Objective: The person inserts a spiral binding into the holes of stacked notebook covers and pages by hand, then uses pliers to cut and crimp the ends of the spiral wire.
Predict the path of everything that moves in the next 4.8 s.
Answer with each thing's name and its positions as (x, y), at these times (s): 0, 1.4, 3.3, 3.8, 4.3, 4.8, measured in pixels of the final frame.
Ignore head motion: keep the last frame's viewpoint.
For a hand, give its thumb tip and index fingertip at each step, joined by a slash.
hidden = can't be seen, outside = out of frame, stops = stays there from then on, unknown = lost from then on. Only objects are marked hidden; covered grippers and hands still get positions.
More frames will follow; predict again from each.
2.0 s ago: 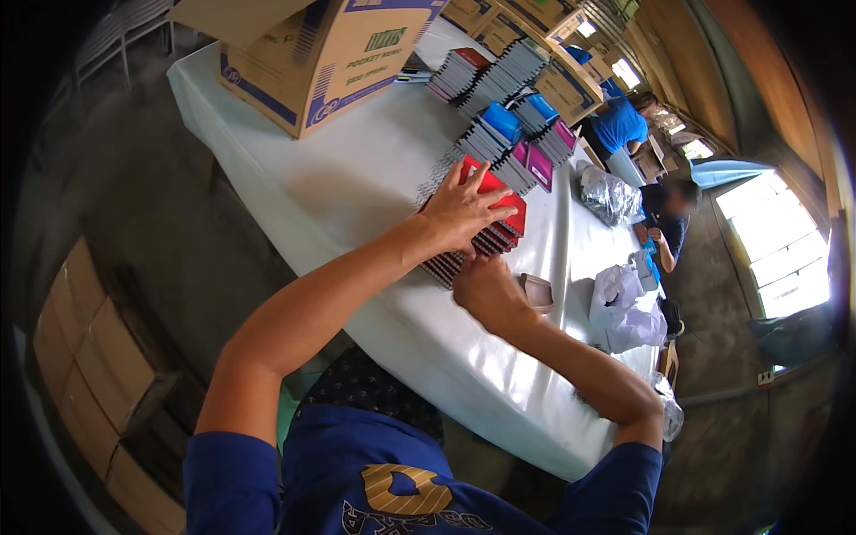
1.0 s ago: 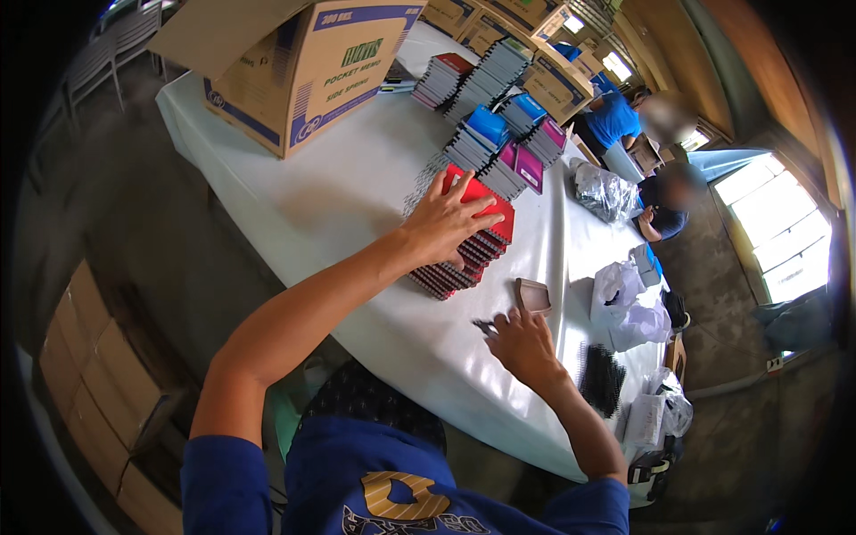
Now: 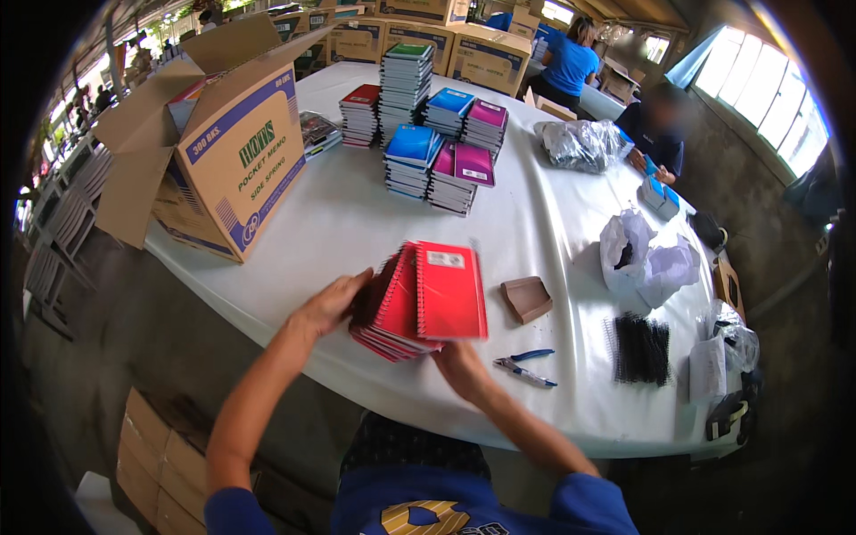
stack of red spiral notebooks: (395, 310) (395, 299) (400, 291) (402, 286) (404, 284) (446, 295)
small bunch of red spiral notebooks: (449, 290) (486, 371) (404, 279) hidden hidden hidden
left hand: (368, 265)/(383, 281) (458, 410)/(490, 394) (394, 223)/(388, 256) (362, 232)/(371, 242) (363, 233)/(371, 239) (436, 278)/(442, 243)
right hand: (426, 349)/(423, 326) (476, 370)/(466, 345) (354, 361)/(359, 317) (374, 367)/(382, 349) (388, 346)/(393, 343) (476, 354)/(481, 336)

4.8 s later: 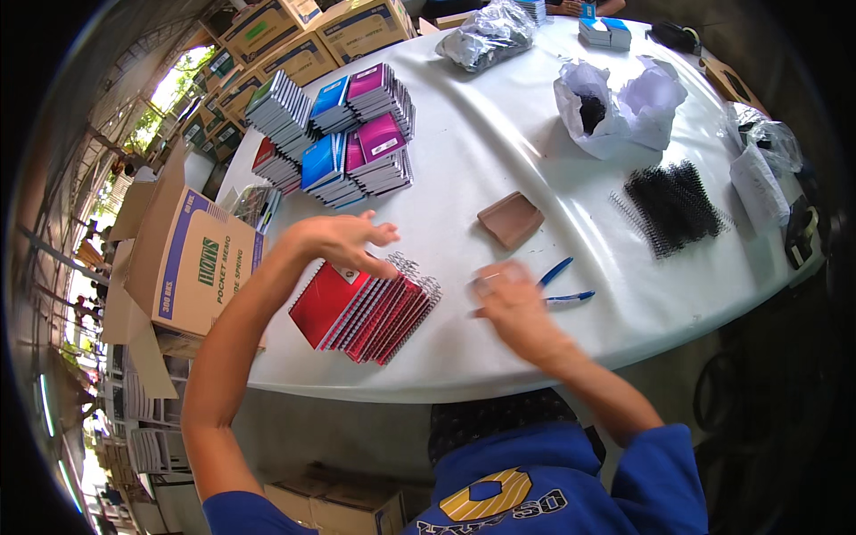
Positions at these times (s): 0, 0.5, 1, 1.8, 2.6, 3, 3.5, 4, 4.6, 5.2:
blue-handled pliers: (556, 288) (534, 312) (502, 301) (401, 319) (405, 311) (410, 311) (415, 329) (421, 328) (422, 338) (426, 337)
left hand: (385, 277)/(388, 233) (389, 302)/(374, 286) (415, 257)/(417, 221) (396, 268)/(425, 237) (400, 271)/(432, 239) (402, 276)/(436, 240) (400, 278)/(434, 244) (408, 281)/(436, 249) (406, 286)/(427, 273) (408, 291)/(430, 272)
right hand: (479, 316)/(473, 296) (546, 325)/(540, 302) (505, 280)/(482, 281) (418, 278)/(375, 340) (422, 287)/(399, 341) (424, 287)/(405, 340) (427, 294)/(396, 346) (433, 292)/(403, 346) (434, 302)/(403, 354) (434, 303)/(409, 354)

